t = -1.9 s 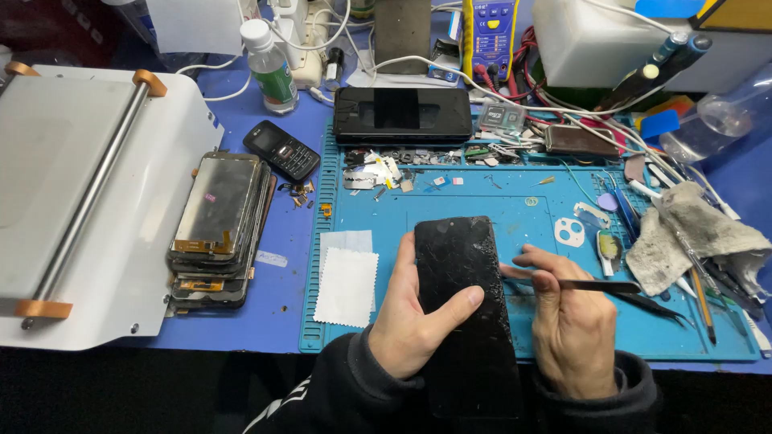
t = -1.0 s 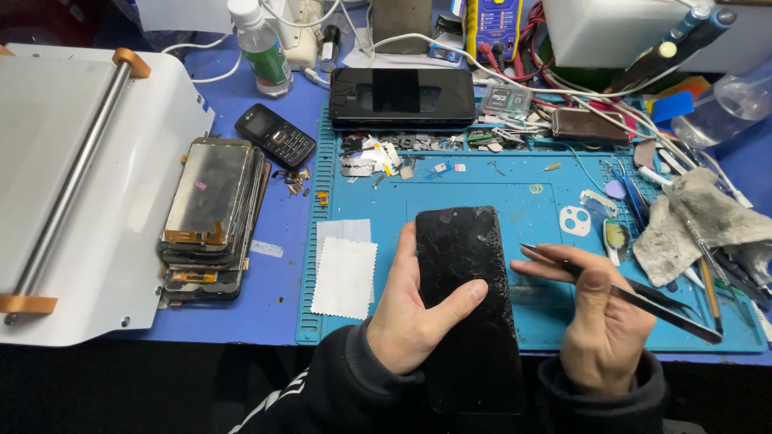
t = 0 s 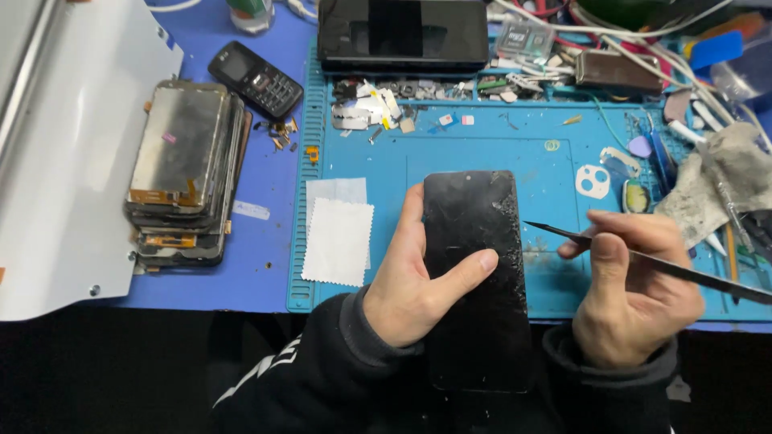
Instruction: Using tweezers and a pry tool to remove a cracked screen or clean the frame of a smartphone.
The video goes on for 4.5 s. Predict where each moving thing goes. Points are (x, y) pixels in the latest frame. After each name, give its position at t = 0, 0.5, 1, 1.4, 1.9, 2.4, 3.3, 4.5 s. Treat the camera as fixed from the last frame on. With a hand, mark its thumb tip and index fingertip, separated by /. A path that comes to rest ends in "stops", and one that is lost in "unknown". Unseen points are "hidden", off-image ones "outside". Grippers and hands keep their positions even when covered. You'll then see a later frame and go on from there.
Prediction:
metal scalpel: (651, 262) (626, 249) (622, 242) (628, 246) (622, 244) (620, 241) (621, 261) (625, 254)
right hand: (604, 228)/(602, 221) (564, 224)/(591, 230) (611, 238)/(630, 234) (650, 256)/(621, 243) (646, 250)/(592, 239) (655, 243)/(597, 244) (617, 263)/(600, 248) (655, 271)/(621, 255)

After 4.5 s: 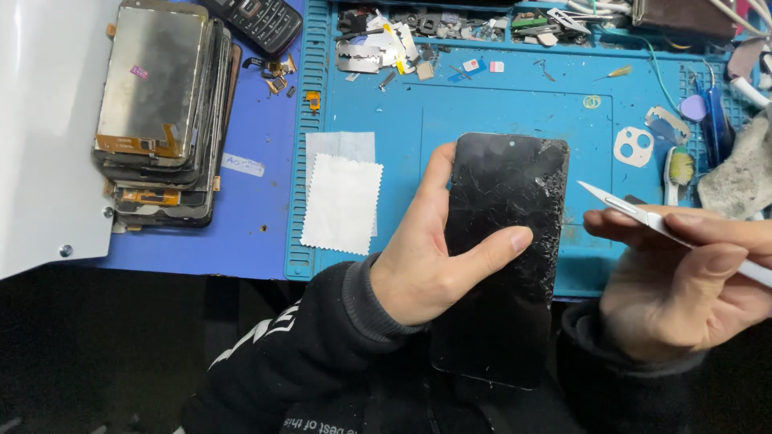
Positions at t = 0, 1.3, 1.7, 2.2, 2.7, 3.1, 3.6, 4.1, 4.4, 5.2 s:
cracked black smartphone: (501, 258) (496, 256) (497, 255) (498, 255) (499, 253) (483, 219) (491, 227) (492, 231) (497, 251) (494, 253)
metal scalpel: (686, 237) (664, 261) (665, 271) (620, 273) (666, 266) (670, 232) (631, 224) (681, 225) (690, 267) (624, 279)
left hand: (524, 237)/(507, 155) (520, 228)/(499, 147) (518, 231)/(496, 144) (520, 233)/(497, 153) (522, 232)/(497, 153) (489, 191)/(454, 117) (507, 206)/(470, 132) (512, 213)/(472, 132) (519, 223)/(496, 146) (513, 226)/(496, 145)
right hand: (727, 263)/(677, 236) (610, 232)/(651, 250) (615, 229)/(657, 245) (582, 232)/(611, 243) (634, 223)/(662, 238) (619, 203)/(659, 208) (576, 186)/(565, 174) (628, 202)/(610, 174) (674, 238)/(677, 228) (593, 237)/(607, 237)

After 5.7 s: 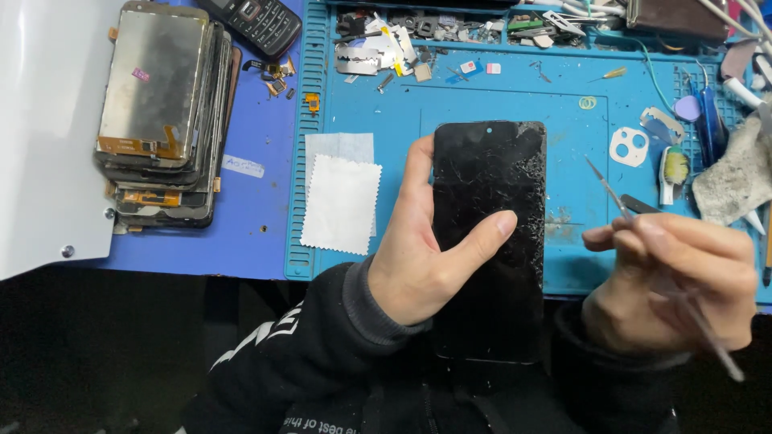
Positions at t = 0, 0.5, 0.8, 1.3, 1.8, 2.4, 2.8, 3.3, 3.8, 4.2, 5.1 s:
cracked black smartphone: (489, 241) (487, 241) (489, 246) (490, 245) (494, 249) (503, 254) (501, 254) (501, 253) (495, 262) (493, 271) (494, 269)
metal scalpel: (663, 266) (606, 242) (596, 241) (681, 235) (686, 220) (663, 214) (655, 229) (672, 235) (682, 241) (641, 213) (710, 286)
left hand: (508, 221)/(477, 142) (507, 222)/(474, 136) (502, 218)/(473, 148) (503, 218)/(479, 141) (512, 226)/(489, 146) (524, 237)/(507, 163) (521, 235)/(504, 158) (522, 235)/(501, 157) (517, 231)/(500, 146) stops
right hand: (624, 227)/(649, 231) (546, 198)/(566, 194) (541, 197)/(554, 188) (659, 237)/(628, 217) (678, 227)/(695, 208) (719, 236)/(674, 220) (717, 257)/(666, 231) (728, 277)/(713, 235) (667, 218)/(660, 204) (592, 194)/(588, 188) (637, 222)/(626, 195)

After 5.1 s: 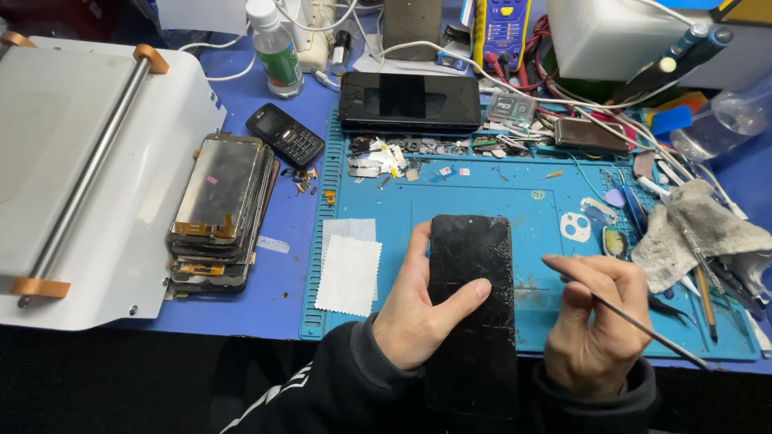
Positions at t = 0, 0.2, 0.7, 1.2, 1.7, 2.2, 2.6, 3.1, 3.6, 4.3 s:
cracked black smartphone: (472, 317) (472, 315) (473, 312) (471, 311) (469, 304) (469, 300) (470, 301) (471, 304) (472, 307) (470, 311)
metal scalpel: (627, 317) (641, 291) (641, 291) (643, 297) (598, 294) (580, 294) (578, 291) (602, 287) (595, 287) (594, 288)
left hand: (485, 287)/(467, 224) (484, 286)/(465, 221) (484, 285)/(464, 221) (484, 286)/(464, 222) (481, 284)/(458, 230) (480, 284)/(459, 231) (480, 285)/(461, 233) (481, 288)/(464, 236) stops
right hand: (567, 272)/(559, 254) (580, 263)/(569, 262) (649, 289)/(623, 260) (624, 273)/(644, 284) (638, 324)/(612, 293) (609, 317)/(596, 291) (612, 324)/(591, 288) (658, 314)/(616, 291) (647, 310)/(605, 293) (640, 301)/(606, 293)

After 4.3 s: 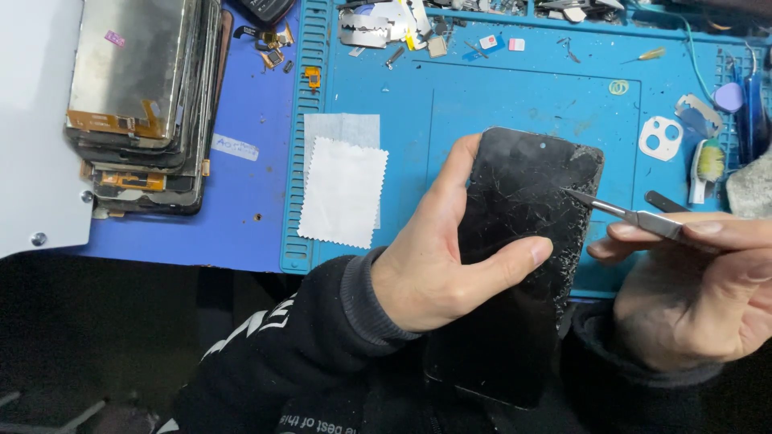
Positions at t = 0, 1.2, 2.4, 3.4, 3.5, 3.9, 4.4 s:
cracked black smartphone: (515, 265) (517, 271) (516, 285) (522, 273) (521, 272) (530, 258) (521, 259)
metal scalpel: (685, 233) (693, 230) (703, 237) (698, 242) (694, 241) (697, 263) (734, 243)
left hand: (543, 253)/(526, 155) (547, 257)/(536, 153) (548, 273)/(549, 176) (555, 257)/(545, 145) (556, 256)/(550, 139) (558, 240)/(542, 118) (545, 225)/(531, 120)
right hand: (762, 267)/(696, 240) (760, 263)/(693, 234) outside/(710, 248) outside/(720, 249) outside/(729, 247) outside/(704, 269) outside/(749, 225)

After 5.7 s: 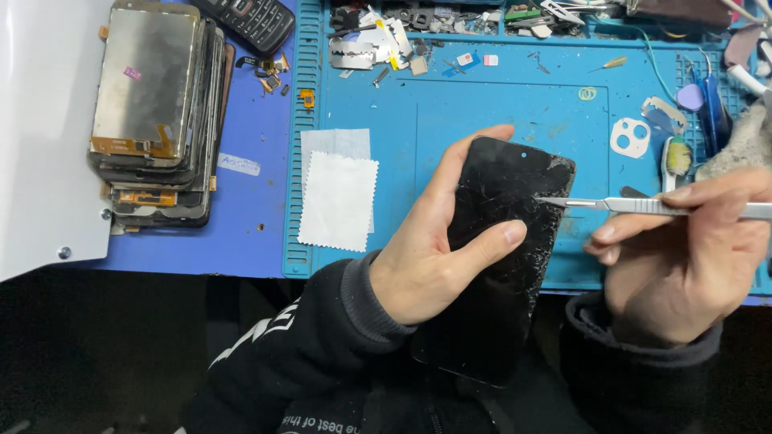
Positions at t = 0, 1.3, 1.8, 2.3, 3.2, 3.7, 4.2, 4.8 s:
cracked black smartphone: (495, 260) (494, 245) (495, 245) (492, 251) (498, 246) (494, 248) (492, 256) (496, 240)
metal scalpel: (661, 207) (657, 243) (659, 243) (639, 261) (679, 251) (658, 247) (655, 244) (613, 271)
left hand: (519, 232)/(507, 139) (503, 214)/(483, 126) (505, 216)/(484, 130) (501, 216)/(483, 130) (514, 227)/(489, 131) (511, 223)/(488, 126) (503, 218)/(497, 138) (511, 223)/(484, 116)
right hand: (735, 208)/(676, 218) (706, 271)/(660, 244) (706, 268)/(667, 237) (663, 280)/(657, 240) (733, 291)/(694, 229) (693, 273)/(639, 244) (671, 264)/(661, 233) (583, 282)/(597, 255)

